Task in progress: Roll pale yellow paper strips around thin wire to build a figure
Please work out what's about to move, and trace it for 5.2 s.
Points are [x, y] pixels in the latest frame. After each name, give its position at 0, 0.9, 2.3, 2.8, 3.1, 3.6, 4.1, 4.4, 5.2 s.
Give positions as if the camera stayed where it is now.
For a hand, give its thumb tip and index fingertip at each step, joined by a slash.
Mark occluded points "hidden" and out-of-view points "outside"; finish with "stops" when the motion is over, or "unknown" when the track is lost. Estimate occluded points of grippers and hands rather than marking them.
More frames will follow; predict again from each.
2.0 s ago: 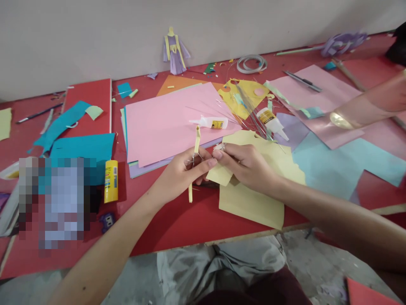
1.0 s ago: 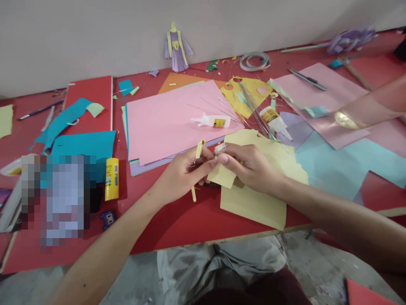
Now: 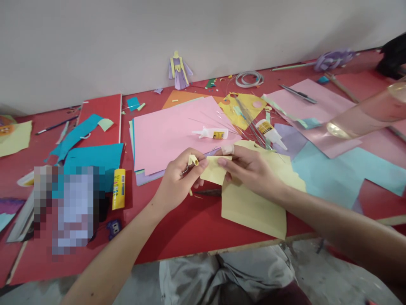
wire figure with pale yellow paper limbs: [193, 169] [200, 171] [209, 175] [204, 173] [202, 172] [203, 173] [205, 175] [207, 179] [208, 178]
small pale yellow paper piece: [215, 169] [218, 170] [227, 169] [226, 170] [226, 170] [226, 171] [225, 172] stops
left hand: [208, 162]/[204, 166] [208, 166]/[206, 168] [217, 177]/[214, 184] [215, 171]/[209, 182] [215, 169]/[208, 180] [216, 170]/[209, 180] [216, 175]/[211, 184] [218, 180]/[216, 185] [218, 181]/[216, 184]
right hand: [217, 159]/[217, 165] [217, 158]/[214, 160] [217, 157]/[218, 162] [219, 155]/[219, 161] [220, 154]/[219, 161] [220, 153]/[221, 162] [217, 160]/[217, 166] [214, 167]/[212, 171] [213, 167]/[214, 172]

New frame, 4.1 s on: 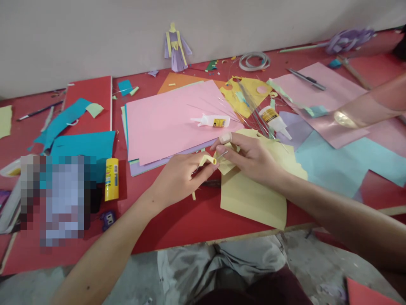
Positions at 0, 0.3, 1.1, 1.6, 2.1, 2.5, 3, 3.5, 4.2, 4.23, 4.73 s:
wire figure with pale yellow paper limbs: [204, 165] [206, 169] [207, 169] [206, 168] [207, 168] [207, 169] [208, 170] [209, 171] [210, 172] stops
left hand: [216, 165]/[210, 175] [217, 171]/[215, 175] [217, 171]/[215, 175] [216, 170]/[213, 177] [215, 170]/[212, 175] [216, 170]/[210, 174] [214, 171]/[212, 171] [215, 171]/[210, 173] stops
right hand: [217, 148]/[216, 155] [213, 157]/[211, 161] [213, 156]/[213, 162] [214, 156]/[214, 162] [214, 156]/[214, 161] [215, 157]/[214, 161] [215, 157]/[213, 160] [215, 158]/[216, 164] [215, 161]/[215, 165] [215, 162]/[214, 165] [215, 163]/[210, 164]

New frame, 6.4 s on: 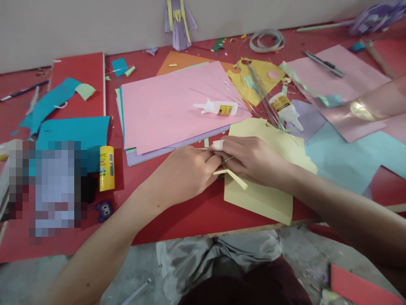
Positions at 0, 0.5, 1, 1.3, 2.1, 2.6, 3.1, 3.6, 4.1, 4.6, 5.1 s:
wire figure with pale yellow paper limbs: [221, 172] [220, 171] [220, 172] [220, 172] [220, 172] [219, 172] [206, 158] [191, 151] [196, 155] stops
left hand: [216, 171]/[214, 168] [218, 170]/[214, 169] [218, 170]/[215, 169] [218, 170]/[214, 169] [219, 170]/[214, 169] [219, 170]/[215, 169] [221, 158]/[213, 172] [218, 144]/[230, 161] [222, 150]/[230, 167] [221, 151]/[212, 174] [222, 150]/[210, 166]
right hand: [224, 156]/[223, 162] [222, 156]/[224, 162] [222, 156]/[223, 162] [223, 156]/[223, 162] [225, 156]/[225, 164] [225, 156]/[221, 161] [228, 141]/[219, 144] [231, 132]/[220, 140] [225, 142]/[212, 138] [223, 149]/[215, 149] [224, 145]/[214, 146]

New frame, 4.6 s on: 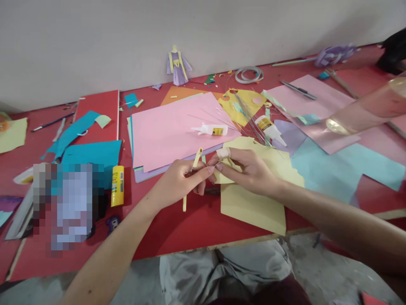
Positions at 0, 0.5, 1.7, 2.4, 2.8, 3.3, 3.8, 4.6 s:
wire figure with pale yellow paper limbs: [193, 171] [195, 170] [196, 168] [195, 166] [203, 169] [205, 168] [200, 169] [196, 169]
left hand: [214, 167]/[208, 187] [215, 167]/[207, 180] [214, 165]/[208, 178] [213, 163]/[205, 177] [212, 167]/[203, 180] [212, 167]/[203, 181] [210, 167]/[202, 181] [213, 165]/[209, 174]
right hand: [216, 166]/[210, 165] [216, 162]/[208, 163] [217, 158]/[208, 159] [215, 159]/[209, 166] [212, 162]/[208, 166] [213, 164]/[207, 167] [215, 163]/[208, 163] [218, 156]/[221, 166]

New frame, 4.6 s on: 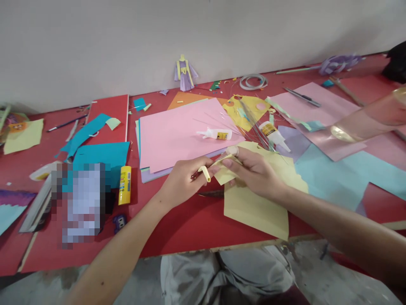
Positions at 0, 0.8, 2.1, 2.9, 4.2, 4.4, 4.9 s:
wire figure with pale yellow paper limbs: [201, 171] [196, 173] [202, 174] [201, 171] [199, 172] [200, 175] [203, 179]
small pale yellow paper piece: [224, 171] [229, 167] [221, 169] [219, 170] [214, 174] stops
left hand: [218, 169]/[213, 177] [220, 170]/[206, 188] [213, 169]/[199, 185] [211, 167]/[212, 173] [213, 167]/[212, 170] [215, 169]/[209, 173] [215, 171]/[204, 179]
right hand: [222, 160]/[225, 169] [237, 167]/[232, 171] [219, 167]/[233, 181] [215, 169]/[232, 181] [212, 175]/[232, 181] [212, 176]/[224, 183] [214, 177]/[220, 182]

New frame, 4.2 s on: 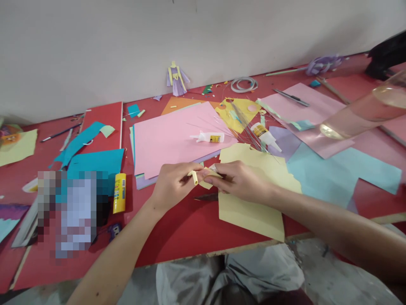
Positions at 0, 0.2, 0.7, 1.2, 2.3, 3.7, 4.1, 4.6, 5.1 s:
wire figure with pale yellow paper limbs: [192, 176] [193, 179] [197, 183] [198, 183] [201, 185] [204, 188] stops
left hand: [205, 171]/[205, 173] [207, 172]/[202, 176] [207, 174]/[198, 182] [206, 175]/[198, 182] [206, 176]/[199, 181] stops
right hand: [205, 178]/[225, 184] [205, 180]/[217, 186] [207, 180]/[214, 185] [207, 179]/[217, 186] [209, 180]/[219, 185] [211, 180]/[222, 183] stops

